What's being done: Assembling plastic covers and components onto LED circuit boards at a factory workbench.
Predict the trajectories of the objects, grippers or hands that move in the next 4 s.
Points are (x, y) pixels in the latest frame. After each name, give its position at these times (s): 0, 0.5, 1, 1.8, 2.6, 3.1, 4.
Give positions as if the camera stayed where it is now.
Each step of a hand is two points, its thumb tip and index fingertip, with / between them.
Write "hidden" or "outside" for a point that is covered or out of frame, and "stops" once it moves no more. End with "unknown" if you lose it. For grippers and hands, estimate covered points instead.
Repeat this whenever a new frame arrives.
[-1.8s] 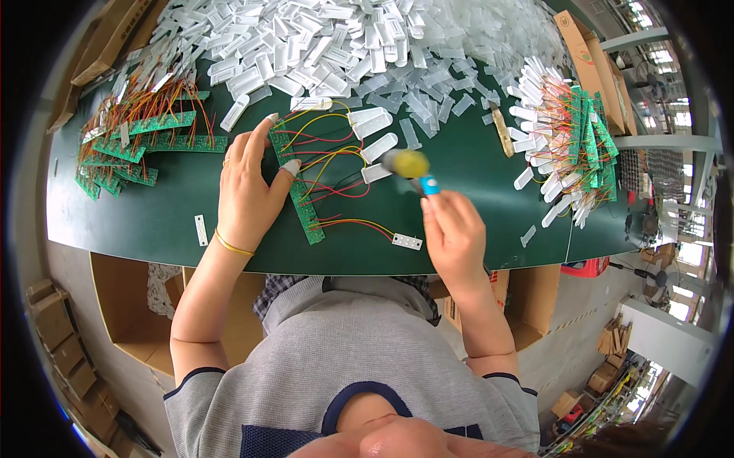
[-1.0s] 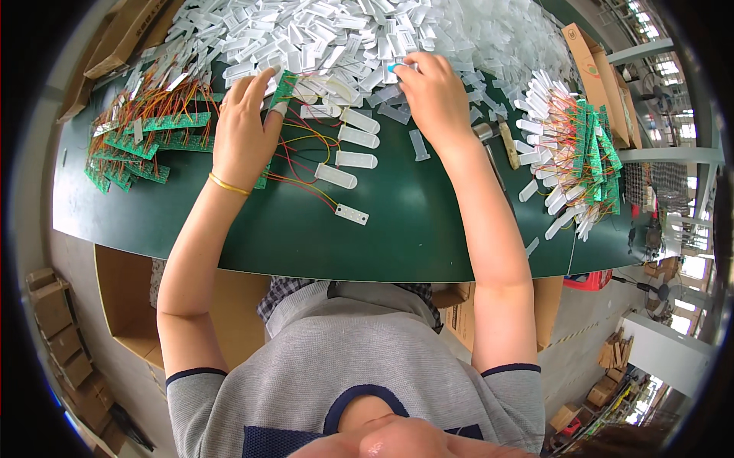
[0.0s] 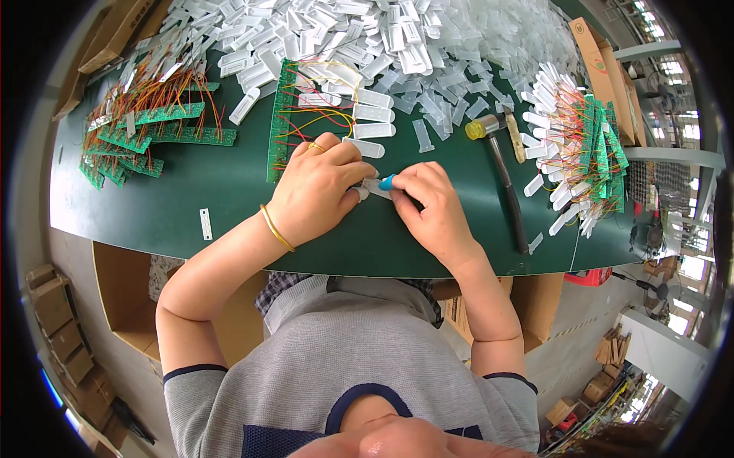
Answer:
mallet with yellow head: (502, 171) (502, 171) (502, 171) (502, 171) (502, 171) (502, 171) (464, 234)
green circuit board with wired white LED housings: (280, 120) (285, 116) (289, 121) (298, 123) stops
clear plastic cover: (422, 135) (422, 135) (422, 135) (422, 135) (426, 174) (384, 189) (388, 190)
left hand: (350, 197)/(369, 171) (352, 179)/(355, 170) (351, 203)/(371, 187) (362, 207)/(377, 181) (363, 206)/(376, 180) (363, 207)/(376, 172) (362, 203)/(375, 174)
right hand: (393, 193)/(393, 184) (396, 203)/(386, 196) (401, 204)/(394, 198) (416, 150)/(433, 138) (426, 185)/(437, 176) (390, 202)/(392, 193) (441, 228)/(443, 208)

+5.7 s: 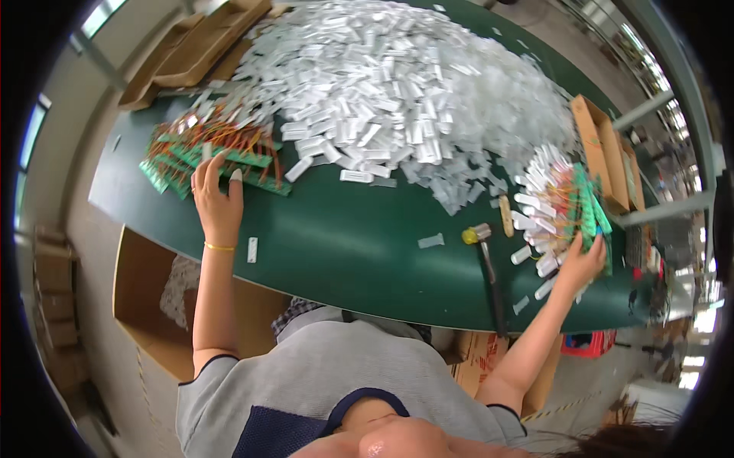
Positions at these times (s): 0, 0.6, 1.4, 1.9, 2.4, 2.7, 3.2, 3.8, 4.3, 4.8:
green circuit board with wired LED plates: hidden hidden (217, 78) (319, 249) (299, 248) (293, 210) (355, 239) (328, 237) stops
green circuit board with wired LED plates: hidden hidden hidden (301, 189) (293, 198) (286, 183) (291, 193) stops
white plastic housing: hidden hidden hidden hidden (376, 160) (381, 179) (413, 224) (408, 247) (408, 252) (410, 258)
left hand: (236, 177)/(227, 153) (191, 163)/(182, 156) (191, 97)/(199, 81) (294, 236)/(319, 238) (288, 260)/(307, 235) (272, 223)/(293, 188) (332, 247)/(356, 204) (366, 275)/(388, 264) (374, 273)/(394, 264) (391, 262)/(406, 251)
right hand: (571, 225)/(587, 223) (487, 266)/(496, 257) (487, 266)/(498, 255) (434, 206)/(440, 194) (378, 163)/(380, 156) (387, 191)/(392, 181) (414, 236)/(420, 226) (409, 260)/(418, 250) (408, 277)/(414, 267) (417, 266)/(417, 259)

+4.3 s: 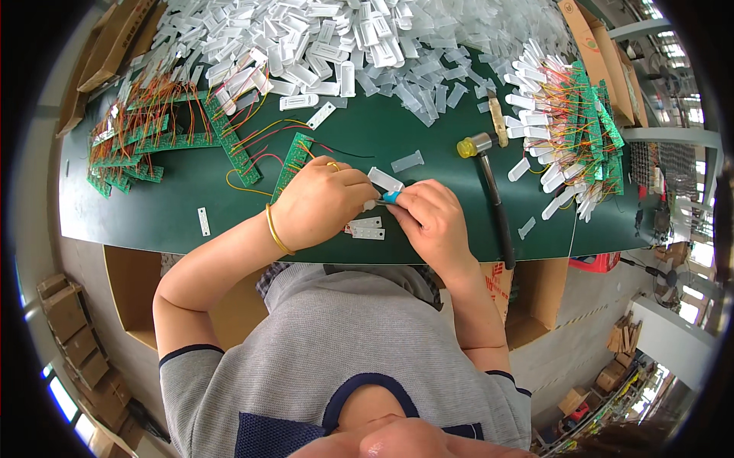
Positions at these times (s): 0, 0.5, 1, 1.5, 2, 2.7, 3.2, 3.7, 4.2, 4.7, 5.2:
mallet with yellow head: (492, 189) (492, 189) (492, 189) (492, 189) (492, 189) (492, 189) (492, 189) (498, 187) (449, 225) (495, 192) (495, 192)
green circuit board with wired LED plates: (288, 177) (287, 178) (288, 182) (294, 186) (296, 188) (296, 188) (296, 188) (296, 188) (296, 188) (296, 196) (274, 144)
white plastic housing: (385, 180) (388, 187) (389, 190) (391, 186) (395, 185) (395, 185) (395, 185) (395, 185) (395, 185) (395, 177) (345, 126)
clear plastic cover: (407, 161) (407, 161) (407, 161) (407, 161) (414, 163) (412, 173) (395, 182) (397, 184) (397, 184) hidden hidden
left hand: (348, 211)/(370, 197) (367, 193)/(383, 178) (362, 177)/(369, 167) (364, 198)/(383, 177) (369, 198)/(383, 176) (367, 196)/(384, 173) (366, 196)/(384, 168) (370, 195)/(384, 170) (368, 195)/(384, 167) (296, 164)/(302, 120) (263, 110)/(273, 78)
right hand: (389, 210)/(395, 198) (398, 195)/(397, 187) (401, 202)/(393, 193) (395, 196)/(402, 188) (403, 165)/(422, 146) (414, 186)/(418, 174) (400, 193)/(402, 185) (484, 173)/(495, 159) (431, 217)/(433, 204) (464, 151)/(475, 136) (386, 71)/(392, 63)

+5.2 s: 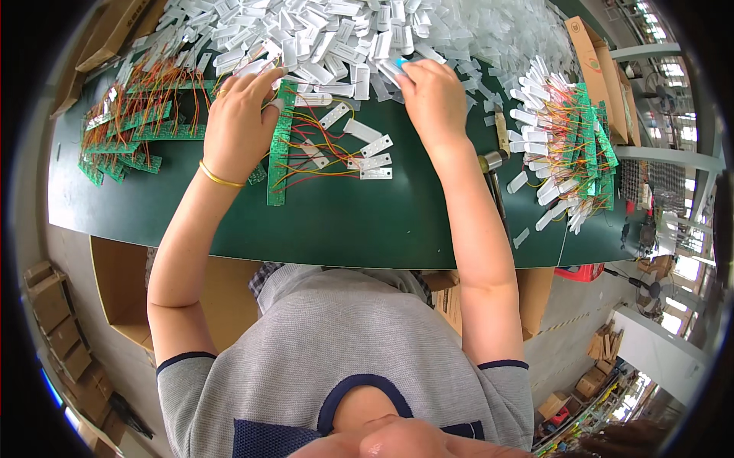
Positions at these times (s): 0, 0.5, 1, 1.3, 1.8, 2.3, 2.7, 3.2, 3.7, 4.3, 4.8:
green circuit board with wired LED plates: (280, 142) (284, 144) (284, 144) (284, 144) (284, 144) (284, 144) (284, 144) (294, 143) (295, 143) (306, 139) (308, 138)
white plastic housing: (364, 132) (387, 140) stops
white plastic housing: (391, 72) (395, 132) (384, 188) (386, 190) (381, 189) (391, 169) (391, 160) (390, 170) (388, 175) stops
left hand: (272, 105)/(285, 73) (342, 199)/(362, 186) (344, 188)/(357, 181) (339, 198)/(357, 189) (347, 188)/(361, 180) (346, 172)/(355, 166) (355, 158)/(365, 150) (361, 171)/(374, 156) (362, 157)/(363, 152) (353, 176)/(376, 160) (360, 180)/(378, 156)
right hand: (398, 76)/(404, 68) (408, 136)/(410, 127) (376, 202)/(387, 184) (383, 202)/(391, 182) (385, 195)/(391, 182) (399, 174)/(411, 163) (390, 173)/(398, 158) (405, 177)/(401, 170) (400, 186)/(392, 178) (398, 184)/(393, 177) (436, 141)/(444, 134)

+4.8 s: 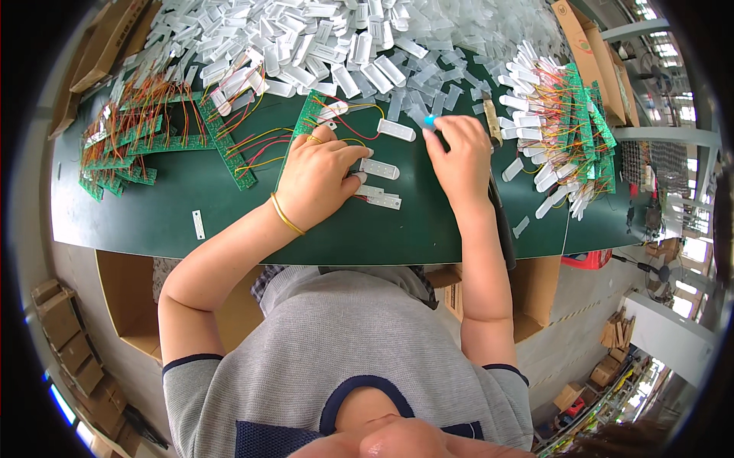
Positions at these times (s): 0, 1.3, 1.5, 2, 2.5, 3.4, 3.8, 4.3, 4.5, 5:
mallet with yellow head: (495, 194) (495, 194) (495, 194) (466, 200) (442, 214) (485, 182) stops
green circuit board with wired LED plates: (297, 140) (297, 140) (297, 140) (297, 140) (297, 140) (297, 140) (297, 140) (284, 142) (283, 142) (277, 140)
white plastic housing: (390, 70) (390, 70) (390, 70) (390, 70) (390, 70) (381, 77) (378, 161) (380, 162) (380, 162) (371, 164)
clear plastic cover: (419, 117) (372, 170) (379, 171) (379, 171) (379, 171) hidden hidden hidden hidden hidden
left hand: (350, 178)/(366, 153) (346, 181)/(366, 152) (347, 183)/(365, 152) (341, 180)/(365, 151) (343, 181)/(365, 152) (326, 185)/(345, 169) (334, 171)/(348, 162) (357, 173)/(371, 155) (351, 166)/(362, 151) (341, 154)/(350, 148)
right hand: (425, 133)/(432, 125) (388, 182)/(383, 175) (404, 178)/(407, 171) (447, 186)/(451, 169) (419, 195)/(423, 183) (394, 91)/(400, 79) (380, 174)/(382, 160) (398, 170)/(397, 164) (393, 174)/(391, 166) (384, 178)/(381, 168)

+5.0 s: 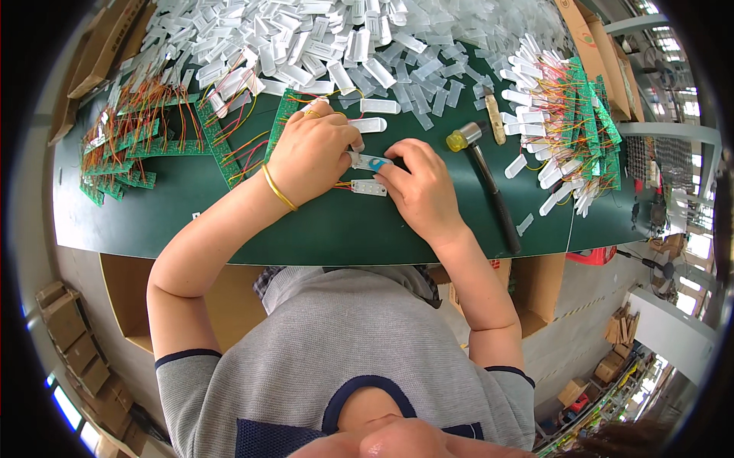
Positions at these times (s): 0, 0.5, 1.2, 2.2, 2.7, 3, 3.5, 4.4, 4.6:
clear plastic cover: hidden hidden (411, 96) (372, 163) (371, 162) (371, 161) (393, 150) (371, 161) (372, 162)
left hand: (342, 153)/(350, 146) (338, 158)/(355, 148) (348, 173)/(363, 153) stops
right hand: (386, 177)/(382, 167) (386, 178)/(384, 174) (414, 113)/(420, 106) (390, 172)/(390, 167) (378, 177)/(381, 166) (378, 169)/(383, 160) (404, 162)/(410, 149) (382, 171)/(381, 165) (381, 172)/(381, 165)

